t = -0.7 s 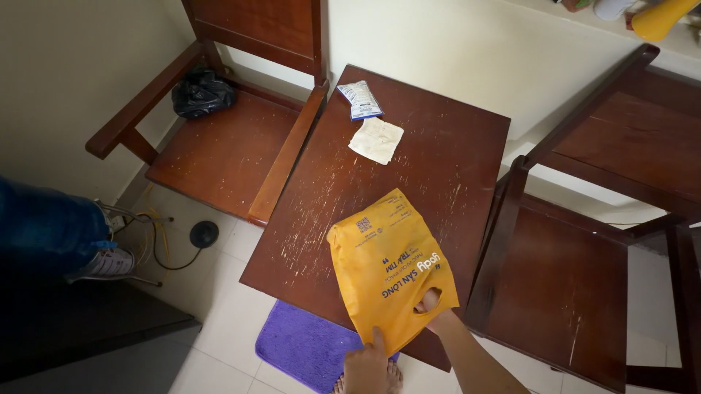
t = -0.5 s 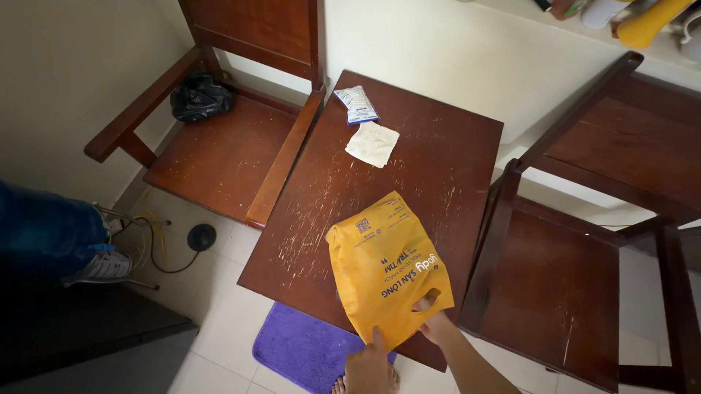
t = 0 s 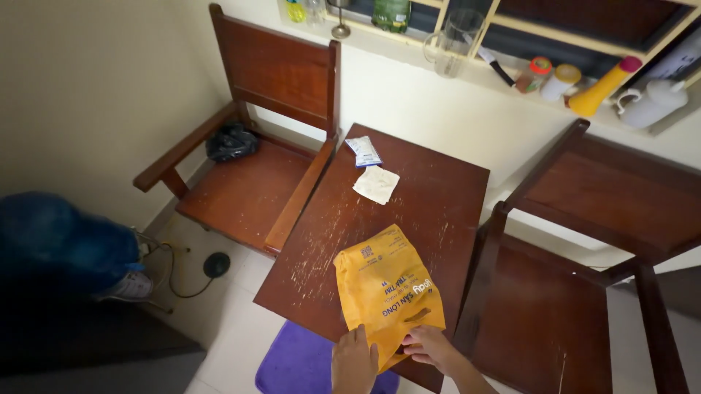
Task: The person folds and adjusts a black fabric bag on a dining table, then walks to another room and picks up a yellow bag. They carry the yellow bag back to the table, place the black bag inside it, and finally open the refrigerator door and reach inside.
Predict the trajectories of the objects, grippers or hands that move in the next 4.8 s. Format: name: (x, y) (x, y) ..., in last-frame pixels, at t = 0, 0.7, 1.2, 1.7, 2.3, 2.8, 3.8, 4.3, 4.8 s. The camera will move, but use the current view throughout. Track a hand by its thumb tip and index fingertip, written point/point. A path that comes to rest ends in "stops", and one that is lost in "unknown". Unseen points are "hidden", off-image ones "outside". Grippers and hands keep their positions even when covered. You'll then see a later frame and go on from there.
yellow shopping bag: (387, 293) (264, 290) stops
black lower refrigerator door: (88, 356) (88, 356) (88, 356) (88, 356) (88, 356) (88, 356) (247, 248) (243, 253) (242, 251)
left hand: (375, 347)/(360, 326) (336, 293)/(319, 272) (262, 267)/(242, 249) (214, 273)/(194, 260) (111, 311)/(82, 306) (99, 314)/(72, 306) (149, 309)/(112, 295) (145, 329)/(116, 310) (150, 324)/(152, 324)
right hand: (411, 328)/(406, 335) (356, 292)/(358, 274) (278, 270)/(279, 247) (227, 270)/(226, 246) (132, 306)/(130, 281) (114, 311)/(114, 286) (129, 311)/(126, 289) (136, 319)/(133, 295) (142, 312)/(141, 300)

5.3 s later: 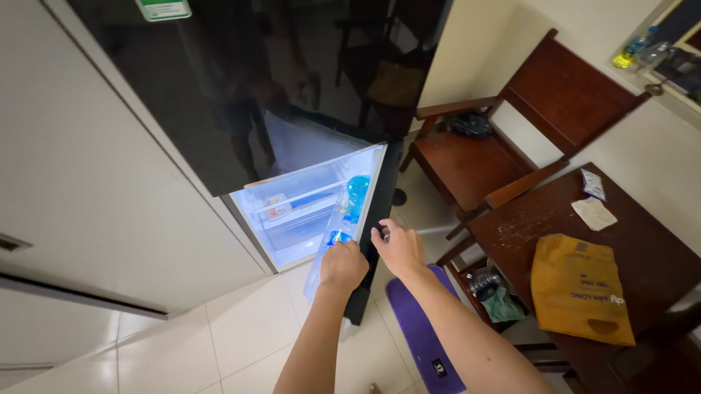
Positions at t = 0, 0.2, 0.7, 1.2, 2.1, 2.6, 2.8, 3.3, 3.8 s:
black lower refrigerator door: (367, 230) (363, 236) (359, 245) (369, 257) (399, 258) (389, 260) (378, 264) (356, 251) (361, 239)
teal plastic bottle: (357, 195) (357, 195) (357, 195) (357, 195) (402, 177) (395, 174) (370, 184) (297, 208) (314, 232)
left hand: (355, 255)/(351, 255) (355, 256)/(352, 254) (341, 255)/(343, 239) (347, 241)/(334, 227) (356, 245)/(339, 213) (356, 246)/(339, 210) (350, 244)/(331, 207) (325, 240)/(303, 196) (318, 233)/(297, 190)
right hand: (373, 230)/(381, 222) (371, 234)/(384, 221) (368, 243)/(387, 219) (382, 240)/(398, 217) (391, 247)/(409, 226) (388, 238)/(407, 218) (383, 242)/(401, 219) (370, 250)/(385, 235) (359, 245)/(372, 244)

